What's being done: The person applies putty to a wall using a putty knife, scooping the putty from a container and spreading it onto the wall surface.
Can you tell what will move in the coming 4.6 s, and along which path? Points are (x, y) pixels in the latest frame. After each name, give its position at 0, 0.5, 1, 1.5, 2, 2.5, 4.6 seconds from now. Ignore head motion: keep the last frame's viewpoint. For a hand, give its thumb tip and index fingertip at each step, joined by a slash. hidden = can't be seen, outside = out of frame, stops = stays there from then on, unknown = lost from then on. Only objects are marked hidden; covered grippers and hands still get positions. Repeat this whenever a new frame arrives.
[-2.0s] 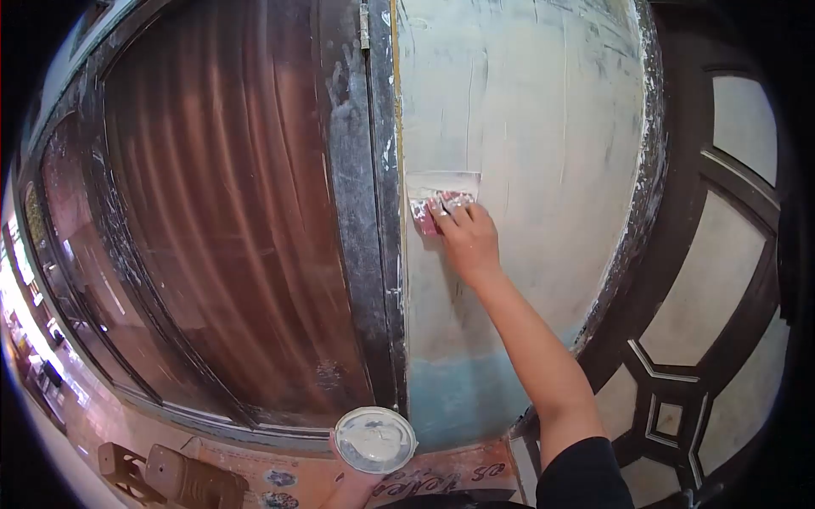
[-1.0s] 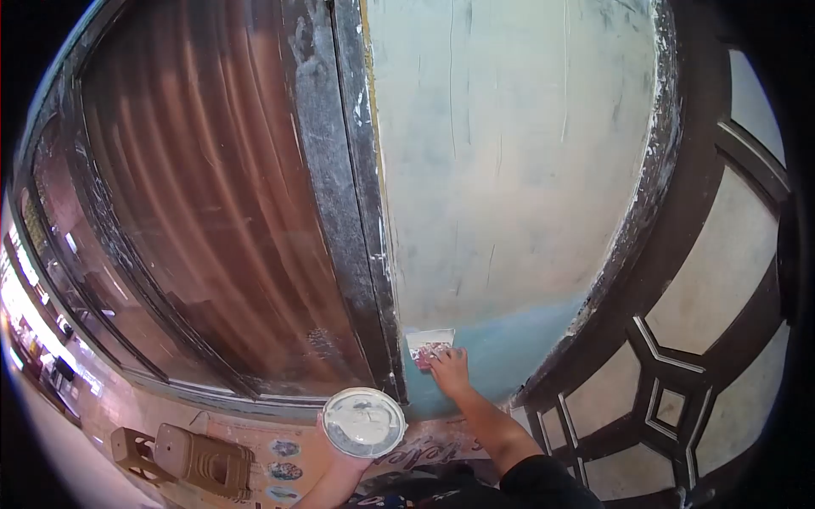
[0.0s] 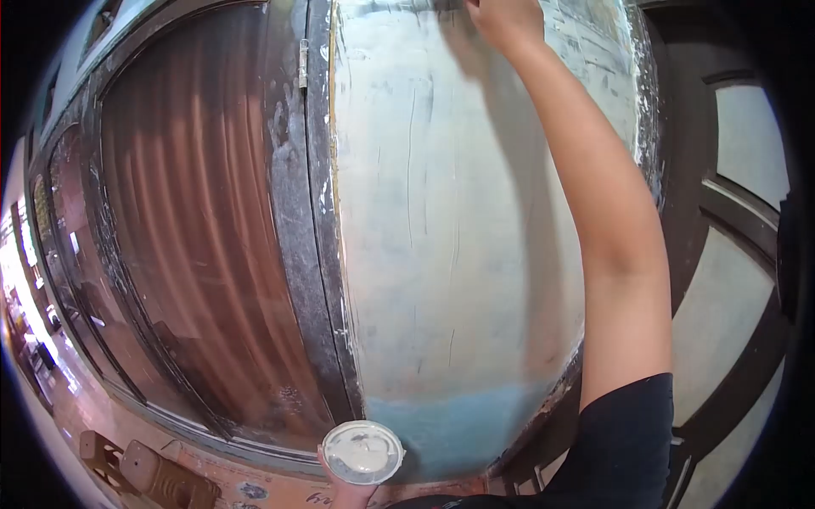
red putty knife: (469, 4) (438, 53) (452, 171) (449, 346) (434, 413) (464, 344) (491, 344)
round putty container: (349, 458) (366, 448) (358, 464) (350, 480) (346, 483) (387, 460) (399, 495)
right hand: outside (462, 63)/(451, 58) (457, 202)/(448, 189) (445, 367)/(440, 356) (433, 436)/(430, 424) (489, 363)/(483, 347) (497, 363)/(488, 348)

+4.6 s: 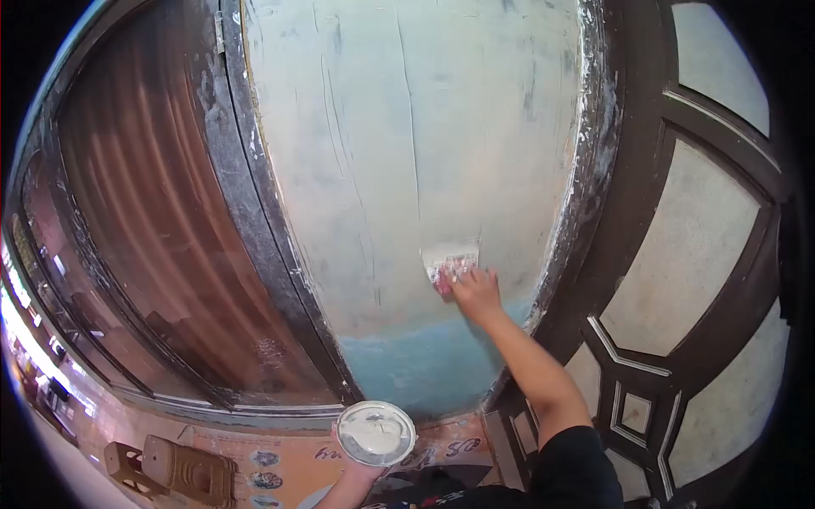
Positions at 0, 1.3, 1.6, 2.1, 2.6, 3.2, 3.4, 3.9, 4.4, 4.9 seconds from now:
red putty knife: (450, 267) (506, 96) outside outside (505, 94) (491, 241) (485, 301) (488, 322) (514, 235) outside
round putty container: (376, 434) (380, 421) (402, 401) (426, 387) (427, 403) (430, 406) (430, 408) (432, 411) (446, 385) (426, 386)
left hand: (328, 426)/(369, 406) (335, 420)/(370, 398) (356, 397)/(390, 373) (382, 390)/(410, 361) (385, 397)/(419, 378) unknown
right hand: (459, 287)/(446, 272) (540, 127)/(529, 108) outside (513, 2)/outside (515, 124)/(506, 101) (495, 265)/(490, 250) (490, 321)/(484, 309) (495, 343)/(491, 326) (530, 237)/(524, 228) outside

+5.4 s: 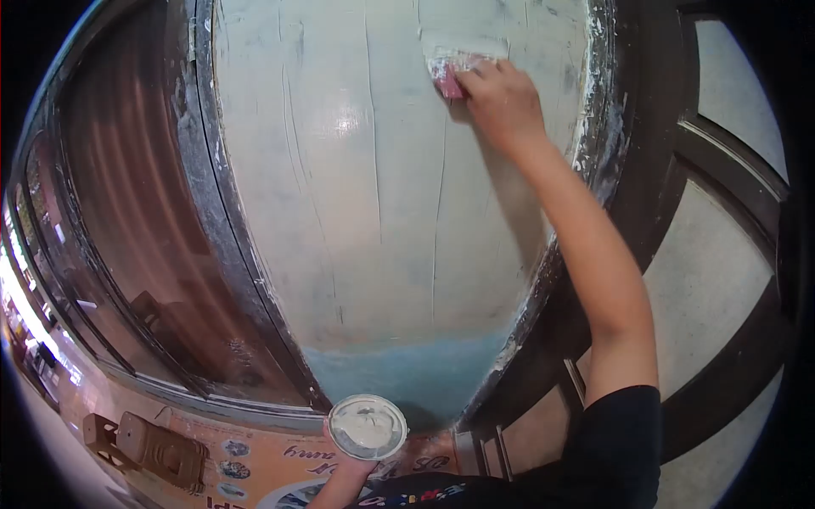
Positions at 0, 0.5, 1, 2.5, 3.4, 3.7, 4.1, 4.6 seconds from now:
red putty knife: (458, 64) (448, 248) (445, 348) outside (401, 292) (402, 353) (403, 355) (487, 176)
round putty container: (367, 428) (364, 447) (349, 457) (346, 434) (341, 455) hidden hidden hidden
left hand: (322, 419)/(363, 399) (321, 434)/(363, 421) (314, 441)/(347, 431) (305, 430)/(340, 409) (298, 441)/(334, 428) unknown
right hand: (474, 91)/(464, 81) (451, 274)/(443, 260) (444, 366)/(441, 357) outside (403, 313)/(399, 304) (404, 369)/(399, 359) (406, 378)/(400, 365) (515, 224)/(501, 201)

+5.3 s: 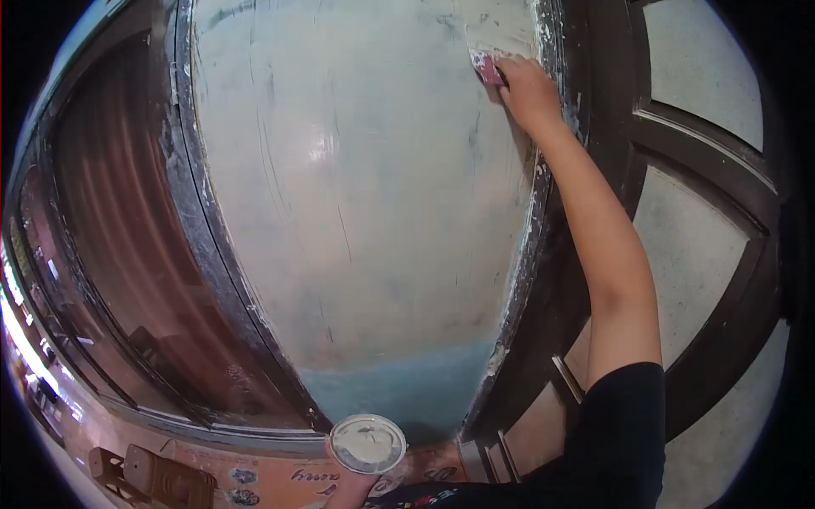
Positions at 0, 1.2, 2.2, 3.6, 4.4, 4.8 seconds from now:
red putty knife: (494, 61) (475, 349) (440, 331) (430, 312) (488, 119) (485, 130)
round putty container: hidden (388, 441) (413, 378) (408, 351) (406, 359) (408, 366)
right hand: (505, 84)/(498, 64) (477, 371)/(476, 358) (457, 326)/(453, 306) (451, 309)/(452, 301) (517, 133)/(510, 114) (519, 139)/(506, 121)

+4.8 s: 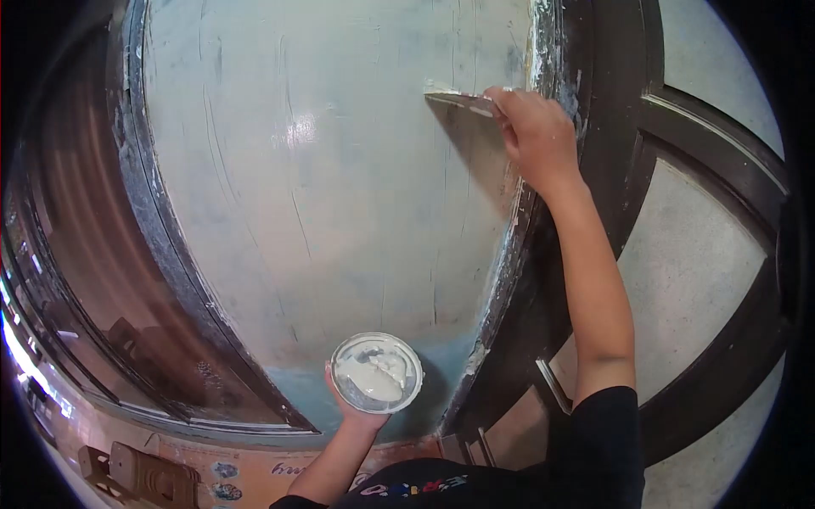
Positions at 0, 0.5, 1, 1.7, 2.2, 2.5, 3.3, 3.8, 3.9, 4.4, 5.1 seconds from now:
red putty knife: (466, 103) (467, 132) (499, 28) outside (461, 96) (459, 178) (442, 341) (443, 354) (438, 358) (379, 372) (358, 379)
round putty container: (376, 373) (375, 384) (365, 393) (365, 402) (376, 427) (361, 453) (358, 465) (362, 464) (361, 457) (366, 411) (354, 396)
left hand: (326, 363)/(366, 341) (323, 377)/(362, 352) (314, 387)/(353, 363) (317, 400)/(349, 375) (328, 414)/(368, 398) (315, 440)/(353, 422) (311, 456)/(353, 437) (314, 454)/(353, 436) (313, 449)/(349, 430) (315, 403)/(354, 379) (299, 388)/(337, 359)
right hand: (508, 116)/(493, 93) (500, 152)/(490, 129) (531, 65)/(529, 47) outside (477, 122)/(464, 97) (466, 210)/(458, 189) (445, 355)/(442, 349) (447, 375)/(442, 359) (450, 373)/(447, 360) (396, 370)/(394, 343) (376, 376)/(370, 357)

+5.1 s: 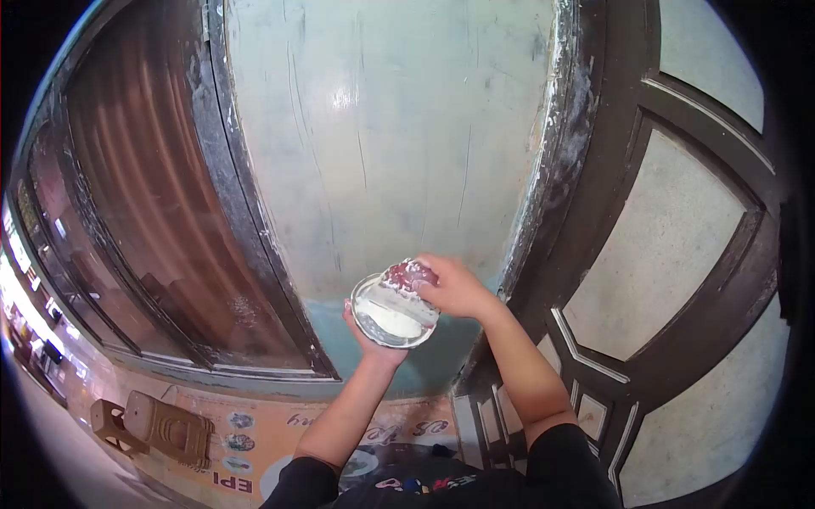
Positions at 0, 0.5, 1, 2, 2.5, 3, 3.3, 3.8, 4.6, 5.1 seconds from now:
red putty knife: (402, 288) (479, 53) outside (470, 2) (477, 58) (477, 125) (472, 169) (459, 251) (460, 312) (451, 258)
round putty container: (393, 312) (392, 279) (375, 307) (391, 329) (382, 360) (381, 379) (380, 385) (376, 395) (370, 390) (393, 358)
left hand: (345, 302)/(382, 278) (341, 277)/(378, 250) (329, 309)/(358, 282) (348, 321)/(381, 305) (340, 350)/(376, 335) (335, 369)/(373, 352) (335, 375)/(373, 359) (331, 383)/(372, 365) (324, 381)/(362, 362) (349, 347)/(386, 330)
right hand: (418, 285)/(414, 270) (507, 53)/(509, 38) outside (483, 23)/(473, 13) (486, 89)/(475, 69) (483, 150)/(473, 134) (474, 194)/(469, 178) (460, 270)/(455, 260) (469, 315)/(474, 305) (473, 283)/(465, 253)

